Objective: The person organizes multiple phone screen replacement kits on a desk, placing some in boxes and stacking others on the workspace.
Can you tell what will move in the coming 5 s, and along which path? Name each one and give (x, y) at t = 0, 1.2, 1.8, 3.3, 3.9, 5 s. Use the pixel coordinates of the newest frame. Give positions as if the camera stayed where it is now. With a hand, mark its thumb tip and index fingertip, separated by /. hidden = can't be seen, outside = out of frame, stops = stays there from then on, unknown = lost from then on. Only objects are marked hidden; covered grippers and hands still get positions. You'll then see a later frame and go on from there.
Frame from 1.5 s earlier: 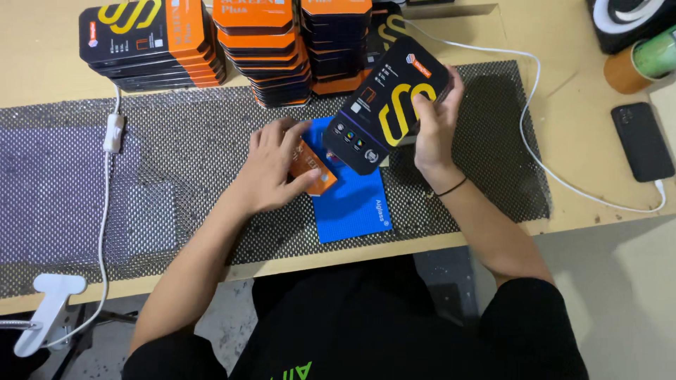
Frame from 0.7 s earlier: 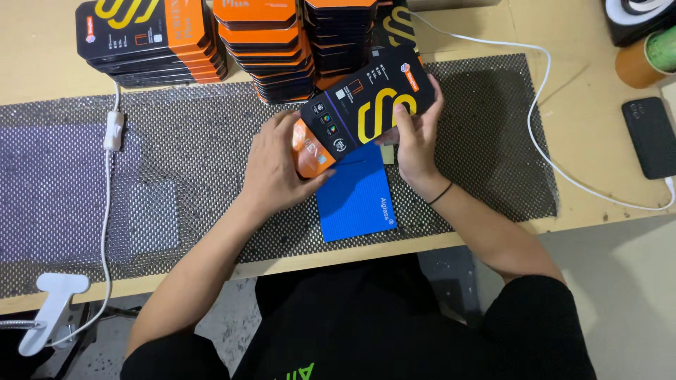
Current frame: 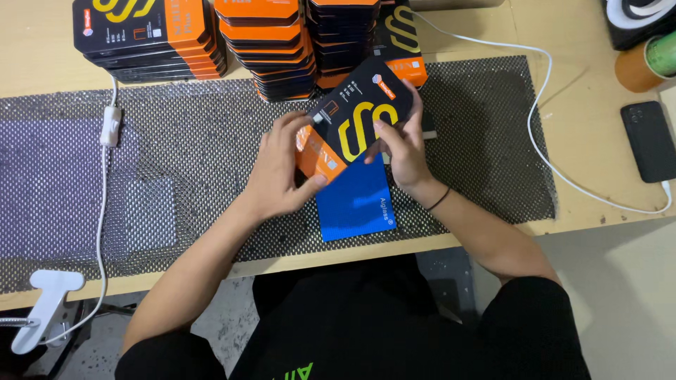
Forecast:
black screen box with yellow logo: (354, 119) (316, 156) (195, 149) (128, 6) stops
orange box sleeve: (318, 155) (355, 155) (238, 137) (175, 1) stops
left hand: (336, 188)/(310, 120) (343, 196)/(328, 127) (228, 189)/(214, 128) (362, 210)/(374, 140) (356, 235)/(368, 180) (353, 193)/(363, 167)
right hand: (377, 125)/(402, 82) (353, 133)/(348, 116) (364, 126)/(352, 109) (378, 159)/(373, 97) (362, 236)/(318, 171) (342, 207)/(306, 161)

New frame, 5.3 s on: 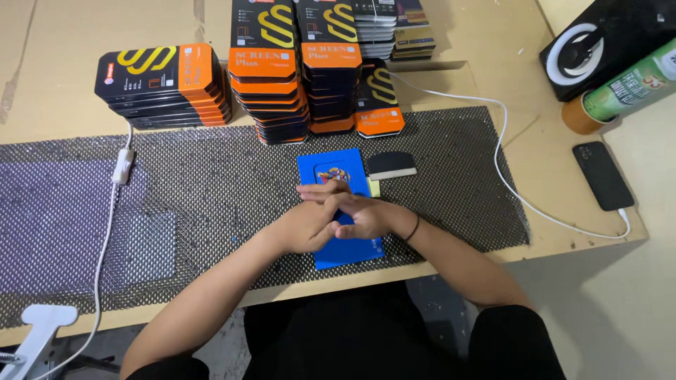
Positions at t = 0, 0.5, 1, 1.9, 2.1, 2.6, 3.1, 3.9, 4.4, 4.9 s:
black screen box with yellow logo: (377, 98) (377, 98) (377, 98) (377, 98) (377, 98) (377, 98) (377, 98) (378, 95) (389, 92) (371, 112)
orange box sleeve: (379, 121) (379, 121) (379, 121) (379, 121) (379, 121) (379, 121) (379, 121) (378, 121) (389, 113) (373, 168)
left hand: (345, 224)/(351, 203) (344, 221)/(356, 195) (343, 219)/(356, 194) (345, 219)/(359, 194) (344, 217)/(357, 195) (345, 218)/(359, 194) (343, 212)/(367, 187) (317, 182)/(306, 155) (317, 185)/(306, 155) (299, 174)/(312, 144)
right hand: (328, 241)/(329, 225) (323, 237)/(311, 218) (326, 229)/(298, 194) (320, 232)/(325, 221) (323, 231)/(326, 221) (329, 228)/(305, 199) (328, 228)/(302, 189) (364, 139)/(386, 99) (376, 128)/(397, 100) (355, 189)/(388, 141)

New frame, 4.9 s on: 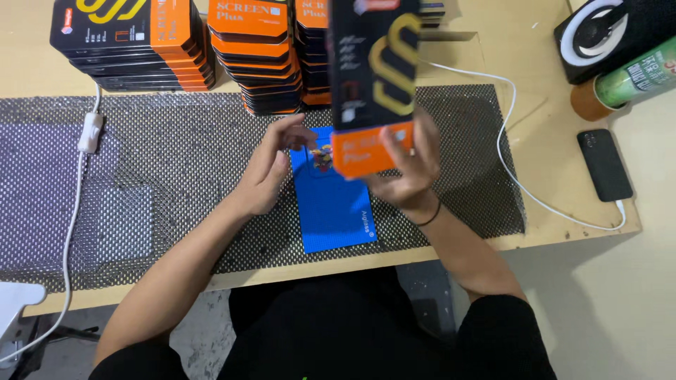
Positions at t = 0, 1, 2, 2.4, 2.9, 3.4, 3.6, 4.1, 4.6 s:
black screen box with yellow logo: (374, 84) (347, 145) (372, 138) (334, 176) (329, 180) (328, 181) (327, 180) (327, 181) (324, 186)
orange box sleeve: (372, 149) (322, 190) (308, 181) (266, 159) stops
left hand: (289, 151)/(305, 118) (352, 220)/(310, 125) (332, 190)/(298, 137) (317, 165)/(306, 126) (330, 172)/(318, 134) (329, 173)/(317, 136) (328, 171)/(316, 135) (327, 173)/(316, 137) (347, 222)/(351, 179)
right hand: (350, 170)/(390, 118) (358, 149)/(383, 121) (405, 109)/(418, 81) (357, 141)/(356, 99) (340, 151)/(341, 117) (338, 155)/(339, 122) (339, 161)/(341, 119) (340, 163)/(341, 122) (351, 160)/(339, 135)

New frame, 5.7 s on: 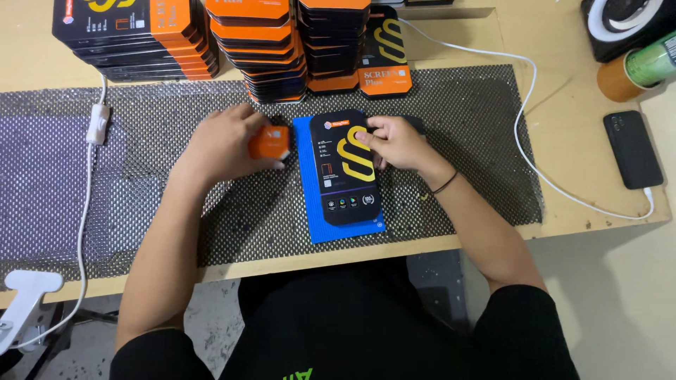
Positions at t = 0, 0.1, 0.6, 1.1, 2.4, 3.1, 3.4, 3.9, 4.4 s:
black screen box with yellow logo: (345, 167) (345, 167) (336, 173) (345, 174) (323, 180) (312, 182) stops
orange box sleeve: (268, 142) (249, 136) (237, 128) stops
left hand: (274, 175)/(269, 134) (266, 162)/(247, 121) (306, 159)/(291, 132) (363, 230)/(371, 201) (287, 204)/(292, 175) (324, 186)/(306, 119) (325, 187)/(306, 120) (325, 188)/(305, 116) (321, 155)/(303, 123)
right hand: (357, 136)/(360, 129) (354, 135)/(360, 127) (349, 142)/(359, 130) (369, 170)/(376, 173) (363, 171)/(375, 175) (336, 148)/(343, 125) (342, 128)/(346, 125) stops

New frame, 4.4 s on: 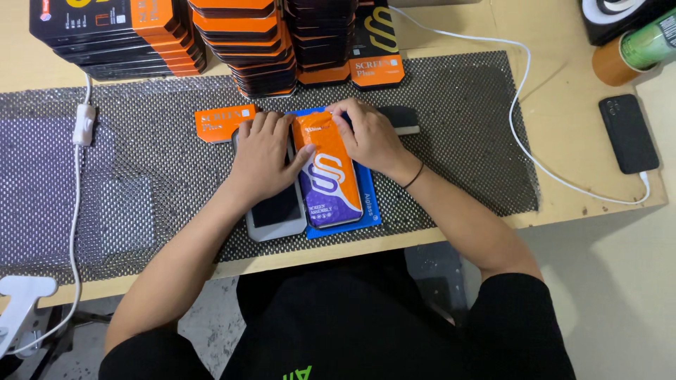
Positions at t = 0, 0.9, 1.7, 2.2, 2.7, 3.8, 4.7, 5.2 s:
black screen box with yellow logo: (302, 176) (303, 187) (303, 187) (303, 187) (303, 187) (303, 187) (307, 191) (231, 189)
orange and purple pouch: (327, 169) (322, 166) (343, 113) (315, 137) (298, 139) (309, 160) (324, 166) (256, 167)
left hand: (312, 149)/(293, 117) (294, 130)/(281, 112) (306, 148)/(310, 117) (331, 183)/(287, 98) (287, 161)/(305, 102) (287, 147)/(291, 139) (309, 144)/(287, 104) (240, 148)/(236, 113)
right hand: (335, 118)/(335, 117) (327, 132)/(338, 147) (385, 87)/(385, 80) (346, 142)/(358, 109) (345, 135)/(338, 128) (445, 62)/(428, 49) (434, 65)/(419, 60) (428, 61)/(412, 67)

